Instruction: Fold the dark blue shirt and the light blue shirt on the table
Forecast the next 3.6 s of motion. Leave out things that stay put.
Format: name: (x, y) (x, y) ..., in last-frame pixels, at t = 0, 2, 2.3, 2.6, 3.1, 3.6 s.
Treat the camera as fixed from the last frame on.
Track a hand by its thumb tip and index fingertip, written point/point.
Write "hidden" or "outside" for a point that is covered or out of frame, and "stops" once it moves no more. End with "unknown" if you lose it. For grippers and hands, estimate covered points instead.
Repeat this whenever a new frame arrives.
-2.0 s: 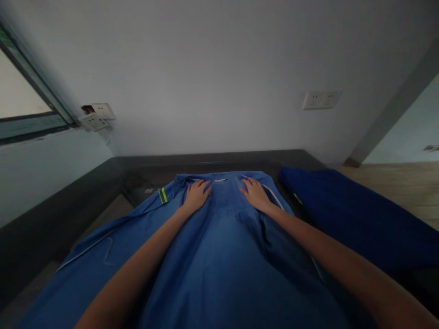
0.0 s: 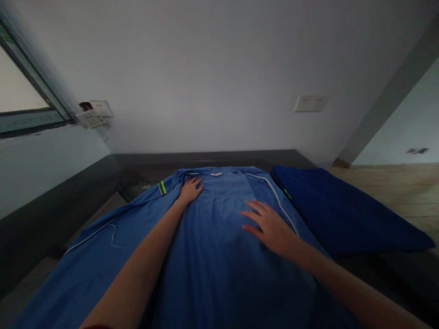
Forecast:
light blue short-sleeved shirt with yellow stripes: (219, 239) (216, 272) (216, 272) (216, 279) (226, 289) (226, 271)
left hand: (202, 185)/(201, 179) (49, 240)/(53, 236) (11, 219)/(10, 211) (43, 205)/(51, 188) outside/(140, 320) outside
right hand: (243, 225)/(238, 212) outside outside outside (219, 238)/(215, 239) (200, 278)/(180, 275)

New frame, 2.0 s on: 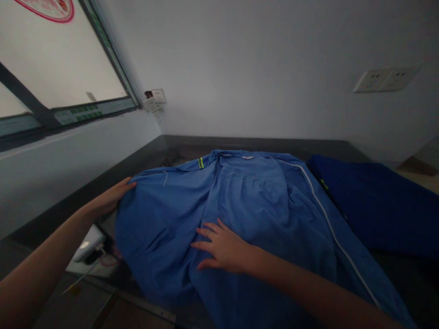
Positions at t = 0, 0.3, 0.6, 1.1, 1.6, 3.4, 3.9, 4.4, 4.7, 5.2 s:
light blue short-sleeved shirt with yellow stripes: (244, 228) (243, 229) (244, 229) (253, 234) (252, 228) (249, 247) (250, 249) (242, 248) (242, 248) (242, 207)
left hand: (141, 180)/(141, 179) (126, 163)/(123, 159) (147, 153)/(147, 145) (181, 247)/(193, 235) (156, 260)/(164, 240) (117, 287)/(101, 305) (120, 286)/(129, 279) (113, 290)/(111, 290) (190, 203)/(190, 204) (214, 173)/(213, 167)
right hand: (196, 272)/(192, 245) (187, 281)/(182, 253) (185, 261)/(180, 241) (248, 205)/(245, 206) (231, 227)/(217, 221) (264, 295)/(256, 297) outside (251, 304)/(240, 290) (240, 216)/(239, 222) (232, 173)/(231, 170)

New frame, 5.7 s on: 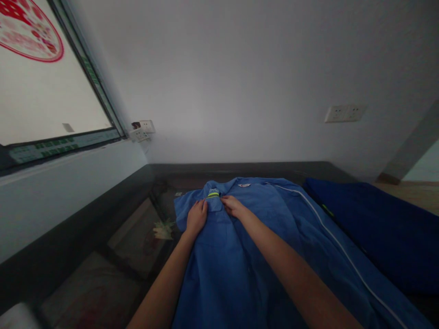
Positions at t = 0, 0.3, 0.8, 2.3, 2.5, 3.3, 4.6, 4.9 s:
light blue short-sleeved shirt with yellow stripes: (244, 251) (247, 256) (247, 255) (254, 260) (255, 260) (256, 262) (254, 257) (250, 247)
left hand: (206, 203)/(207, 200) (207, 208)/(209, 202) (211, 205)/(209, 198) (182, 208)/(176, 202) (183, 206)/(181, 199) unknown
right hand: (213, 198)/(216, 198) (203, 199)/(205, 196) (221, 195)/(224, 189) (249, 208)/(245, 203) (248, 206)/(243, 199) (249, 203)/(243, 198) (245, 188)/(241, 188) (238, 183)/(236, 180)

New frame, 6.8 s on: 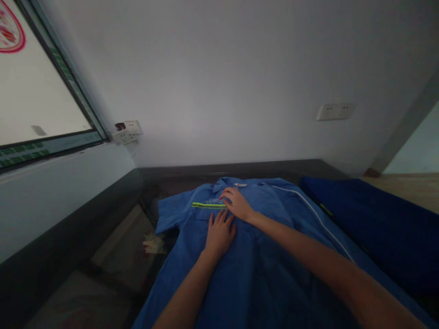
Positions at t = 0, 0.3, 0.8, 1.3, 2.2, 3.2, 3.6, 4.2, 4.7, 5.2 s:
light blue short-sleeved shirt with yellow stripes: (247, 251) (255, 262) (265, 280) (265, 285) (289, 299) (254, 260) (249, 258) (252, 266) (249, 262) (244, 261)
left hand: (235, 225)/(236, 215) (235, 226)/(236, 215) (236, 226)/(236, 215) (265, 231)/(267, 224) outside (295, 201)/(289, 191) (272, 182)/(272, 181) (255, 199)/(255, 187) (270, 227)/(270, 214) (270, 228)/(270, 212)
right hand: (225, 200)/(220, 199) (256, 234)/(248, 234) outside outside unknown

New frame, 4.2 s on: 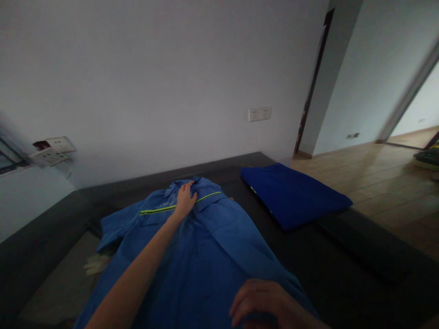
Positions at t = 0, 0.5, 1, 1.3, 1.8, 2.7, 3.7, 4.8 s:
left hand: (195, 194)/(195, 184) (208, 214)/(209, 204) (209, 215)/(209, 202) (209, 215)/(209, 202) (208, 215)/(209, 204) (209, 215)/(212, 207) stops
right hand: (242, 326)/outside (236, 203)/(232, 203) (220, 203)/(216, 194) (233, 208)/(220, 193) (245, 184)/(239, 181) (249, 182)/(245, 183) (245, 179)/(243, 176) (216, 207)/(215, 199)

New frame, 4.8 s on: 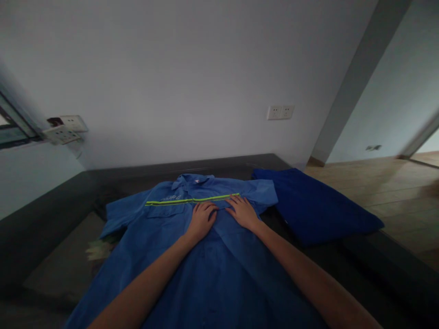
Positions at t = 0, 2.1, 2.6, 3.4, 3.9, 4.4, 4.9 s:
light blue short-sleeved shirt with yellow stripes: (199, 247) (200, 287) (205, 282) (204, 288) (201, 255) (202, 256) (204, 248)
left hand: (215, 213)/(219, 210) outside/(77, 327) outside (171, 240)/(177, 233) (190, 209)/(190, 207) (193, 207)/(194, 205) (197, 207)/(198, 205)
right hand: (225, 208)/(224, 200) (282, 268)/(289, 268) (306, 277)/(307, 270) (232, 232)/(233, 235) (202, 214)/(202, 210) (204, 200)/(202, 200) (203, 202)/(201, 200)

